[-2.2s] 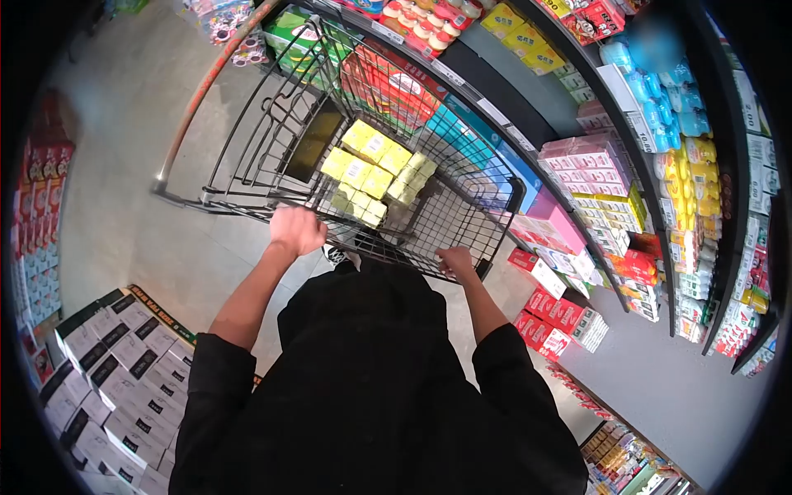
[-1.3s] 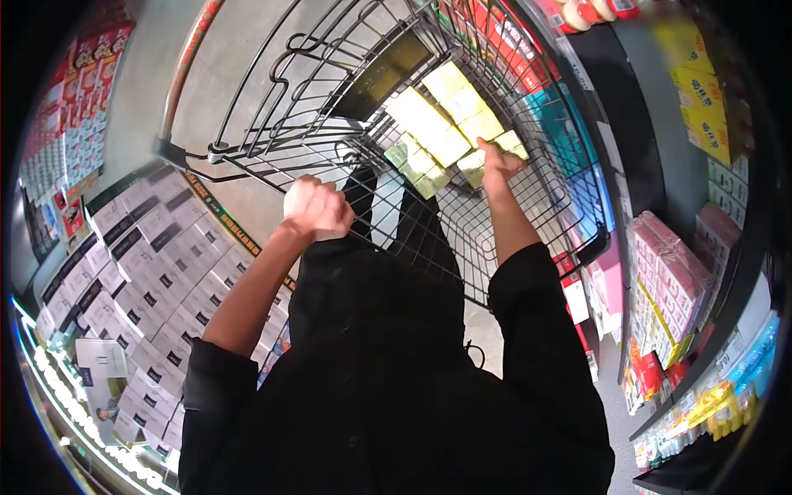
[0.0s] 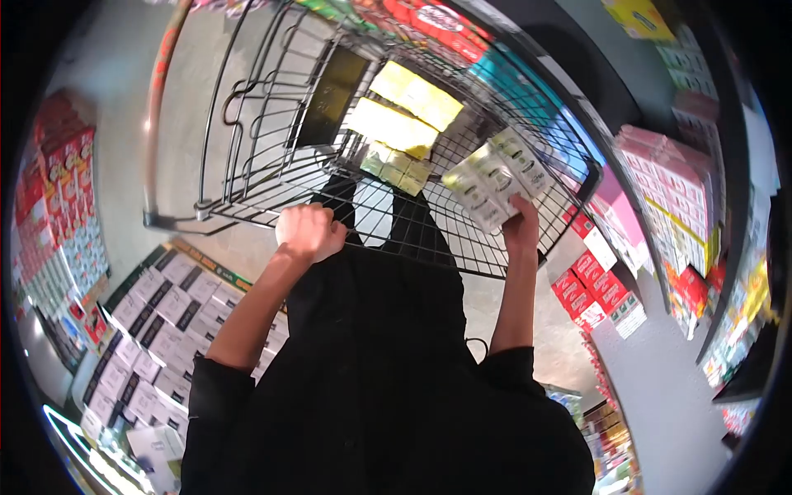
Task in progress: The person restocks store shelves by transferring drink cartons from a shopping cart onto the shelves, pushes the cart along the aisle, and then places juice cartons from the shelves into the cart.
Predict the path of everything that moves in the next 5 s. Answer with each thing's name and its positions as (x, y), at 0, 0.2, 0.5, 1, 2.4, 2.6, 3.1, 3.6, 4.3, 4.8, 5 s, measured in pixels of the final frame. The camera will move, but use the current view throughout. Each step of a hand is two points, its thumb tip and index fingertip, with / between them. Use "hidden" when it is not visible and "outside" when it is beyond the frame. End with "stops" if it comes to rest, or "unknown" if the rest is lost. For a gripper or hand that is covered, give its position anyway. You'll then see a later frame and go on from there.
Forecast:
metal shopping cart: (390, 142) (430, 150) (430, 150) (430, 150) (396, 139) (401, 143) (401, 143) (401, 143) (344, 145) (326, 144) (328, 148)
green and white drink carton pack: (497, 179) (492, 224) (433, 238) (429, 253) (616, 91) (610, 97) (610, 98) (620, 112) stops
left hand: (336, 224)/(324, 229) (384, 203)/(365, 176) (418, 261)/(416, 171) (420, 267)/(414, 196) (326, 220)/(328, 200) (326, 219)/(330, 201) (326, 219)/(330, 202) (328, 220)/(330, 203) (329, 220)/(326, 214) (328, 220)/(323, 222) (327, 224)/(323, 225)
right hand: (513, 199)/(513, 182) (512, 254)/(511, 210) (452, 280)/(455, 197) (425, 288)/(452, 210) (630, 115)/(640, 73) (628, 125)/(630, 90) (630, 131)/(630, 88) (584, 128)/(602, 93) (397, 185)/(401, 149) (388, 177)/(383, 154) (388, 187)/(385, 159)

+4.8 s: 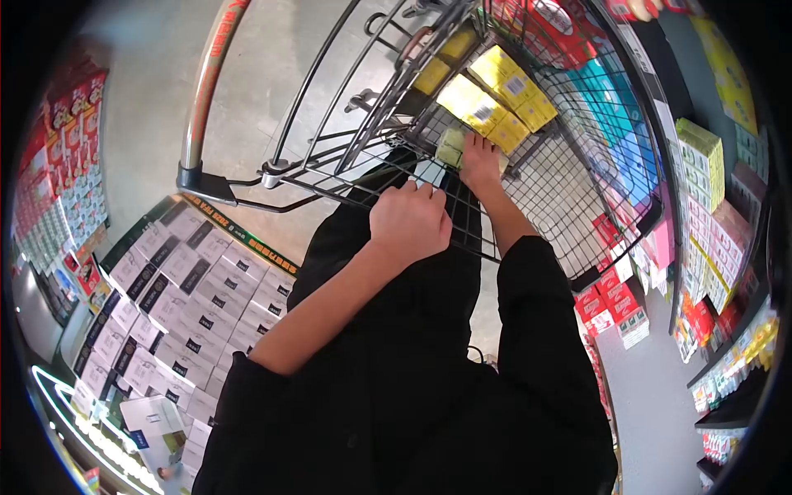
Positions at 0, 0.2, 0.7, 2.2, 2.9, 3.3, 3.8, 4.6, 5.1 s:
metal shopping cart: (470, 124) (469, 128) (541, 176) (537, 134) (543, 131) (538, 132) (539, 130) (509, 129) (502, 132)
green and white drink carton pack: (470, 152) (468, 155) (600, 260) (712, 157) (712, 153) (716, 154) (725, 164) stops
left hand: (438, 208)/(431, 209) (435, 212)/(430, 212) (551, 260)/(536, 189) (444, 215)/(444, 195) (450, 219)/(451, 200) (448, 217)/(449, 200) (451, 223)/(450, 203) (216, 103)/(220, 84) (203, 91)/(210, 72)
right hand: (471, 162)/(472, 137) (470, 173)/(473, 143) (607, 287)/(620, 234) (723, 198)/(718, 186) (727, 207)/(724, 196) (734, 206)/(731, 187) (719, 236)/(748, 229) (560, 260)/(577, 290) (538, 258)/(555, 288)

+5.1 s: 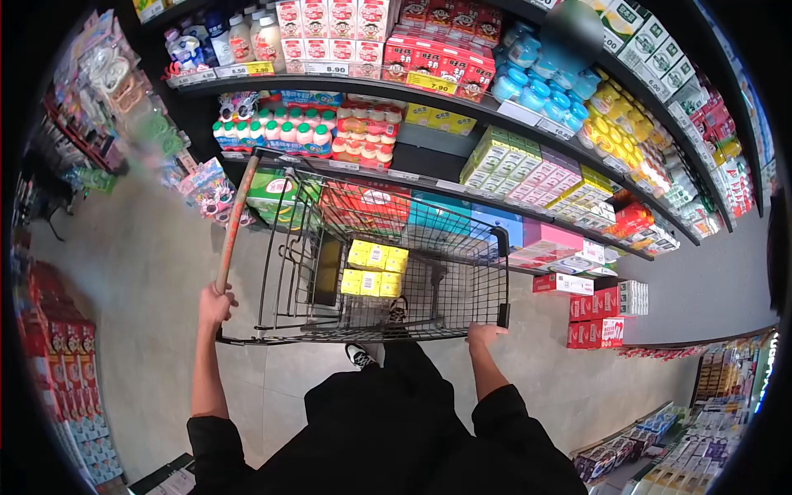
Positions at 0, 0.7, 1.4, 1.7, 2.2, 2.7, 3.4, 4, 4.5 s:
metal shopping cart: (369, 270) (367, 278) (344, 282) (337, 267) (335, 256) (327, 260) (319, 260) (330, 259) (333, 261)
yellow drink carton pack: (371, 283) (371, 283) (371, 283) (371, 283) (371, 283) (371, 283) (361, 287) (361, 292) (360, 301)
left hand: (230, 296)/(229, 289) (223, 313)/(221, 308) (203, 324)/(205, 320) (197, 302)/(197, 299) (203, 281)/(201, 279) (203, 286)/(202, 283) (201, 290)/(201, 289) stops
right hand: (472, 328)/(505, 333) (475, 327)/(474, 330) (456, 333)/(453, 335) (447, 320)/(446, 322) (453, 307)/(450, 310) (431, 298)/(440, 283) (354, 291)/(345, 267) (353, 288)/(347, 261) (355, 297)/(347, 271)

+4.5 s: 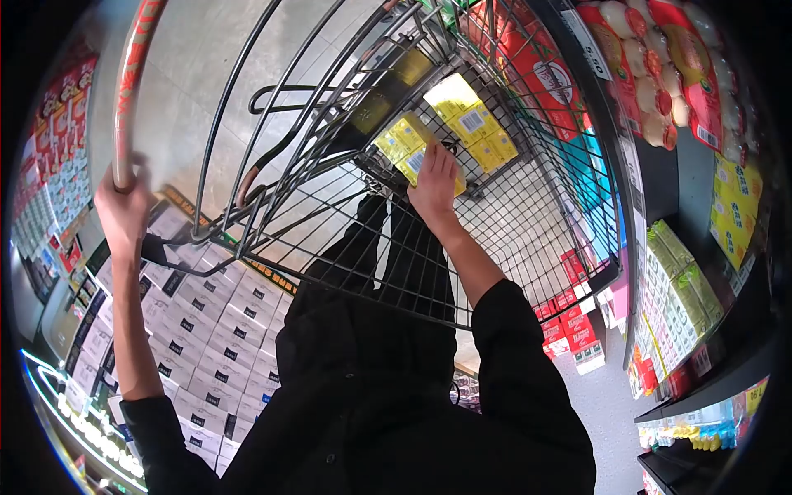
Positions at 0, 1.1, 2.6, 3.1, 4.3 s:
metal shopping cart: (421, 161) (413, 190) (444, 169) (445, 173) (438, 173)
yellow drink carton pack: (420, 153) (515, 308) (698, 218) (677, 209) (666, 204)
left hand: (140, 166)/(140, 160) (141, 159)/(139, 144) (139, 165)/(140, 153) stops
right hand: (416, 181)/(432, 145) (518, 350)/(524, 301) (685, 248)/(721, 218) (669, 244)/(691, 199) unknown

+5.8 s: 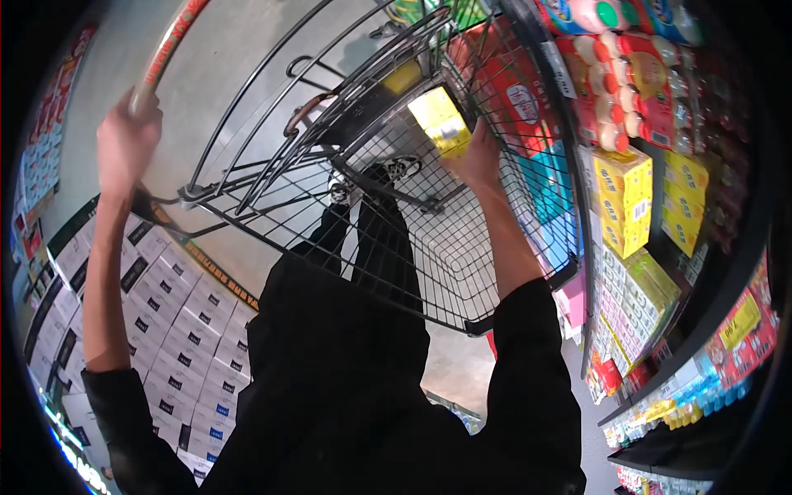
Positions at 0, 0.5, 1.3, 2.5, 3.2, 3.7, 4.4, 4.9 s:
metal shopping cart: (402, 167) (390, 167) (404, 170) (429, 162) (428, 170) (442, 174) (445, 179) (438, 187)
yellow drink carton pack: (443, 125) (443, 130) (463, 205) (483, 247) (666, 216) (660, 208) (659, 219) (663, 219)
left hand: (147, 106)/(145, 97) (148, 111)/(143, 101) (147, 110)/(143, 102) (148, 110)/(147, 103) (147, 114)/(145, 105) (145, 114)/(144, 94) (145, 118)/(140, 115) (148, 117)/(142, 114)
right hand: (444, 160)/(482, 118) (435, 162)/(461, 143) (449, 235)/(476, 226) (475, 266)/(512, 246) (659, 259)/(674, 230) (643, 238)/(684, 233) (651, 243)/(683, 231) (642, 247)/(669, 232)

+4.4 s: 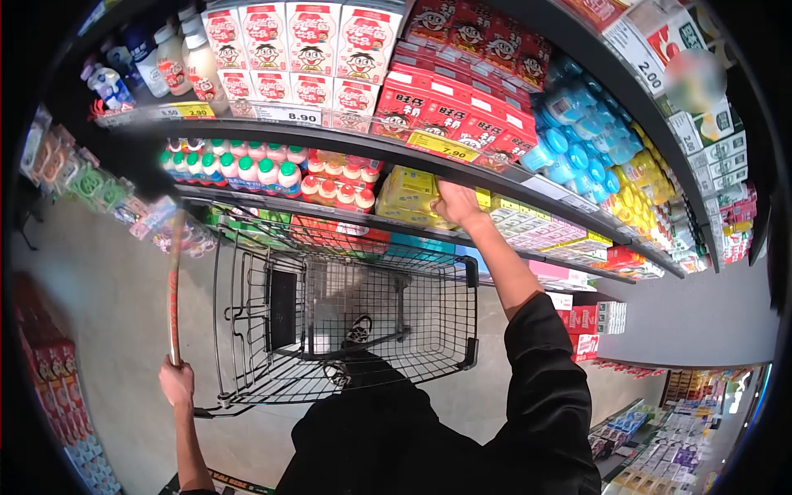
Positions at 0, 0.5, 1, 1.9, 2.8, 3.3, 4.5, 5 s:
metal shopping cart: (328, 309) (332, 316) (335, 320) (384, 371) (487, 394) (518, 370) (555, 353) (564, 348)
yellow drink carton pack: (417, 189) (416, 187) (441, 190) stops
left hand: (180, 365)/(176, 365) (181, 365)/(177, 365) (180, 366)/(175, 365) (229, 396)/(231, 393) (349, 415)/(346, 416) (414, 404)/(410, 405) (485, 399)/(482, 398) (499, 394)/(495, 393)
right hand: (434, 201)/(435, 168) (431, 211)/(430, 183) (419, 263)/(429, 231) (457, 405)/(460, 402) (515, 421)/(521, 405) (531, 407)/(530, 404) (572, 384)/(569, 388) (581, 365)/(579, 369)

